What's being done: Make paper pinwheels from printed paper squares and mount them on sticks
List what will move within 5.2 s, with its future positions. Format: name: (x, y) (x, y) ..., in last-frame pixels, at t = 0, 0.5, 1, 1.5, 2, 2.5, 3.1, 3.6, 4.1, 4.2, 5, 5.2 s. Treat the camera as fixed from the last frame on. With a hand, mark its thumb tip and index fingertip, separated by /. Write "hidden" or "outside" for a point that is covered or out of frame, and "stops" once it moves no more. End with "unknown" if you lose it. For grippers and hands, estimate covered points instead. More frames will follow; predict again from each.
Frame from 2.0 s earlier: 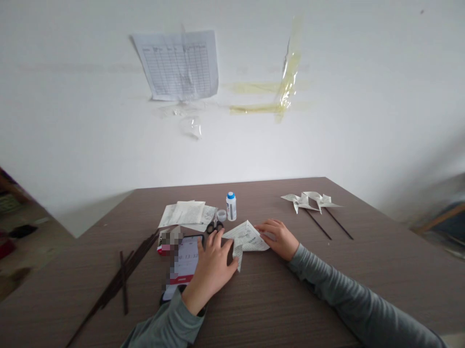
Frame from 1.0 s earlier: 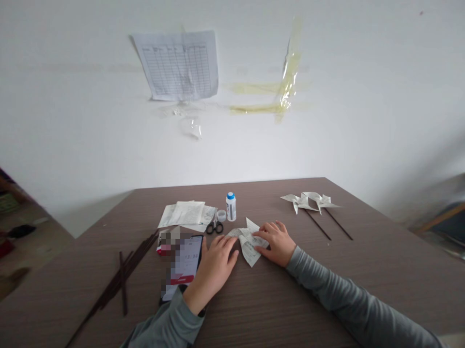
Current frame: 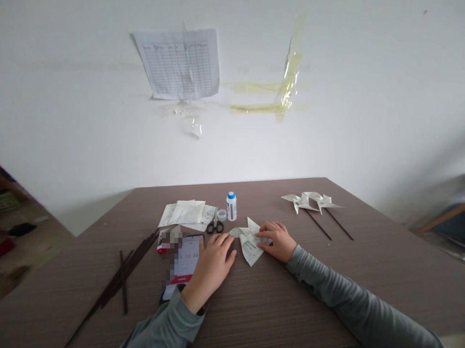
white glue bottle with blue cap: (232, 207) (232, 207) (232, 207) (235, 205) (254, 204) (263, 214) (267, 214) (271, 218) (264, 221) (263, 221) (251, 224) (251, 225)
left hand: (229, 249)/(235, 240) (223, 249)/(229, 242) (222, 248)/(229, 241) (220, 248)/(229, 242) (222, 248)/(229, 241) (222, 250)/(229, 242) (227, 249)/(233, 242) (228, 251)/(236, 246) (229, 250)/(237, 244) (230, 250)/(237, 244) (236, 258)/(240, 246) (235, 259)/(239, 245)
right hand: (257, 245)/(251, 238) (256, 238)/(247, 230) (248, 216)/(230, 212) (242, 215)/(226, 209) (257, 211)/(246, 209) (267, 220)/(255, 220) (273, 217)/(259, 203) (260, 219)/(260, 208) (252, 225)/(258, 227) (251, 227)/(258, 227) (241, 234)/(253, 236) (242, 235)/(252, 236)

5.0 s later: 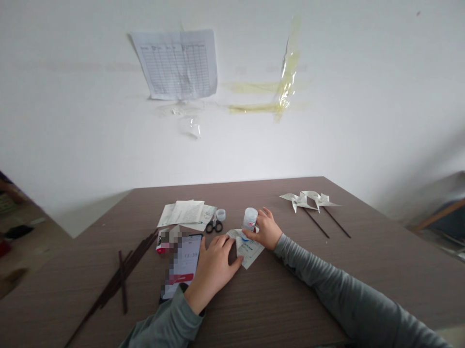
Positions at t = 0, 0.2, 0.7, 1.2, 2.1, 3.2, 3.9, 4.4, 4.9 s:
white glue bottle with blue cap: (249, 222) (249, 223) (249, 223) (257, 219) (260, 209) (263, 212) (250, 204) (230, 206) (229, 206)
left hand: (235, 256)/(238, 244) (234, 257)/(237, 243) (234, 256)/(238, 243) (234, 256)/(236, 242) (234, 256)/(236, 243) (234, 256)/(236, 244) (227, 255)/(231, 243) (223, 253)/(227, 241) (224, 253)/(227, 242)
right hand: (240, 232)/(251, 234) (240, 233)/(250, 234) (240, 233)/(250, 234) (244, 227)/(249, 226) (267, 215)/(256, 204) (259, 217)/(263, 211) (245, 211)/(248, 204) (227, 213)/(228, 205) (229, 214)/(228, 204)

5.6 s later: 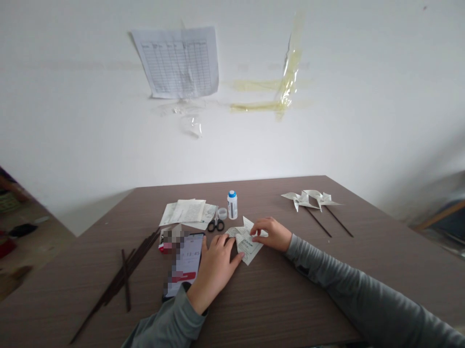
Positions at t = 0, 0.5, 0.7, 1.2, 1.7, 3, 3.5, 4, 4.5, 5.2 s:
right hand: (248, 239)/(251, 239) (248, 256)/(250, 246) (247, 258)/(250, 244) (253, 248)/(250, 243) (253, 245)/(252, 248) (250, 240)/(250, 242) (252, 238)/(251, 242) (251, 238)/(247, 241) stops

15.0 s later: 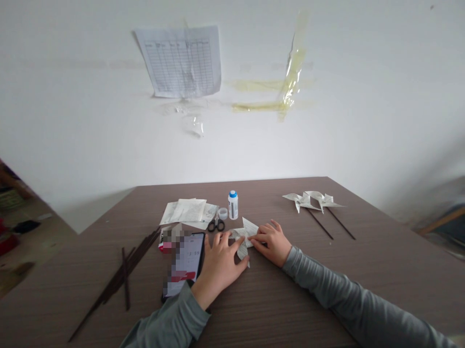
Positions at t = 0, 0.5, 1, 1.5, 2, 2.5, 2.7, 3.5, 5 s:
left hand: (242, 256)/(244, 237) (244, 257)/(246, 238) (243, 256)/(245, 236) (242, 256)/(243, 235) (243, 256)/(242, 236) (243, 256)/(245, 238) (243, 256)/(246, 239) (241, 256)/(246, 241) (229, 249)/(238, 241)
right hand: (250, 240)/(247, 244) (249, 240)/(246, 241) (251, 238)/(248, 244) (250, 239)/(245, 241) (249, 239)/(243, 238) (250, 240)/(245, 241) (252, 238)/(247, 240) (254, 237)/(252, 246) (260, 243)/(264, 239)

